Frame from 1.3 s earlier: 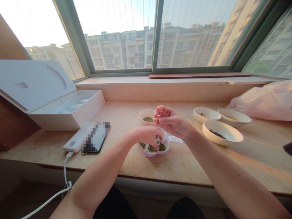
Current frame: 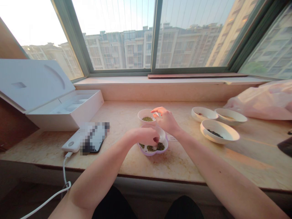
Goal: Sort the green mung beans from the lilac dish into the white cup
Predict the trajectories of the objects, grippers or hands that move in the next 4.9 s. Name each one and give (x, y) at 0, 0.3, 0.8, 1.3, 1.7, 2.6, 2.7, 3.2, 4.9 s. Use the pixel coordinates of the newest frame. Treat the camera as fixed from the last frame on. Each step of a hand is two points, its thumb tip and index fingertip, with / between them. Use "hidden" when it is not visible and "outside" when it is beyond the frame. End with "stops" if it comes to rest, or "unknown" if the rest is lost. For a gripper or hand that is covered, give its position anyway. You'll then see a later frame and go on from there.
left hand: (155, 146)/(153, 147) (157, 144)/(157, 142) (164, 135)/(161, 130) (157, 123)/(154, 115) (157, 124)/(154, 114) (145, 115)/(148, 114) (145, 115)/(148, 114) (147, 115)/(149, 113) (151, 131)/(153, 135)
right hand: (155, 115)/(151, 114) (155, 115)/(152, 115) (153, 123)/(151, 120) (144, 132)/(143, 131) (145, 138)/(143, 140) (143, 145)/(141, 144) (143, 145)/(141, 144) (143, 143)/(142, 145) (162, 124)/(164, 123)

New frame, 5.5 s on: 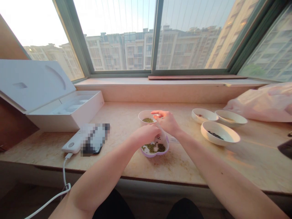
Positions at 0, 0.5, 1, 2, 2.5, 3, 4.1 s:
left hand: (153, 136)/(155, 141) (153, 136)/(161, 141) (157, 122)/(153, 113) (147, 118)/(145, 105) (150, 113)/(148, 103) (145, 116)/(150, 116) (150, 118)/(154, 117)
right hand: (154, 117)/(151, 115) (155, 116)/(153, 115) (151, 121)/(151, 121) (148, 125)/(146, 126) (146, 131)/(143, 132) (147, 153)/(139, 142) (142, 144)/(142, 146)

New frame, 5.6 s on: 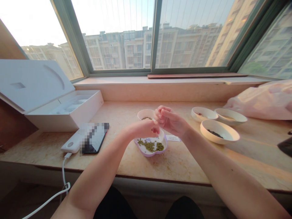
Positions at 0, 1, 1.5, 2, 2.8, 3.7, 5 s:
left hand: (156, 140)/(158, 138) (157, 146)/(155, 145) (158, 134)/(155, 136) (167, 123)/(153, 129) (157, 124)/(152, 120) (154, 112)/(153, 108) (139, 130)/(138, 134)
right hand: (160, 112)/(158, 115) (154, 115)/(152, 114) (154, 115)/(153, 114) (154, 116)/(152, 115) (151, 120)/(151, 119) (149, 122)/(151, 126) (157, 133)/(164, 135)

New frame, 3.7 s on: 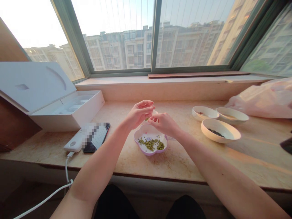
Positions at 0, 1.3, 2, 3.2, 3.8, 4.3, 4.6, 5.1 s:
left hand: (154, 111)/(153, 107) (140, 129)/(139, 133) (141, 129)/(139, 133) (143, 125)/(141, 128) (144, 121)/(141, 125) (148, 123)/(143, 128) (149, 132)/(151, 136) (150, 134)/(153, 139)
right hand: (149, 121)/(151, 125) (158, 132)/(165, 135) (158, 128)/(155, 132) (149, 133)/(146, 137) (151, 122)/(154, 121) (157, 122)/(162, 120) (152, 114)/(156, 113) (155, 115)/(152, 115)

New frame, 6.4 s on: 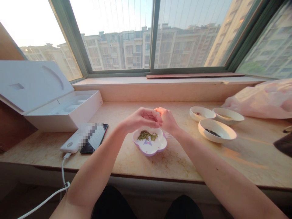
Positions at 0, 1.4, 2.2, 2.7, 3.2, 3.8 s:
left hand: (161, 127)/(159, 125) (144, 113)/(147, 115) (145, 116)/(147, 119) (146, 116)/(147, 118) (146, 119)/(147, 120) (150, 120)/(150, 125)
right hand: (152, 119)/(151, 115) (143, 137)/(141, 136) (145, 135)/(142, 138) (146, 134)/(141, 137) (143, 131)/(144, 127) (158, 119)/(160, 115)

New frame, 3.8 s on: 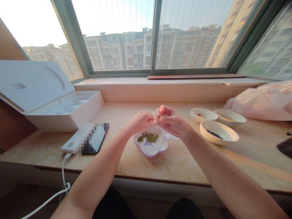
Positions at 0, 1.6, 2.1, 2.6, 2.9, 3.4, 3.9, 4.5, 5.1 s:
left hand: (150, 121)/(151, 126) (149, 136)/(153, 140) (149, 135)/(152, 139) (152, 134)/(154, 139) (160, 133)/(161, 135) (152, 111)/(149, 109) (152, 112)/(149, 111) (148, 117)/(148, 118) (147, 114)/(148, 117)
right hand: (159, 120)/(161, 116) (152, 116)/(149, 115) (151, 117)/(150, 117) (153, 117)/(151, 117) (158, 119)/(155, 118) (155, 122)/(153, 123) (151, 131)/(149, 133) (146, 142)/(144, 138) (142, 141)/(141, 139)

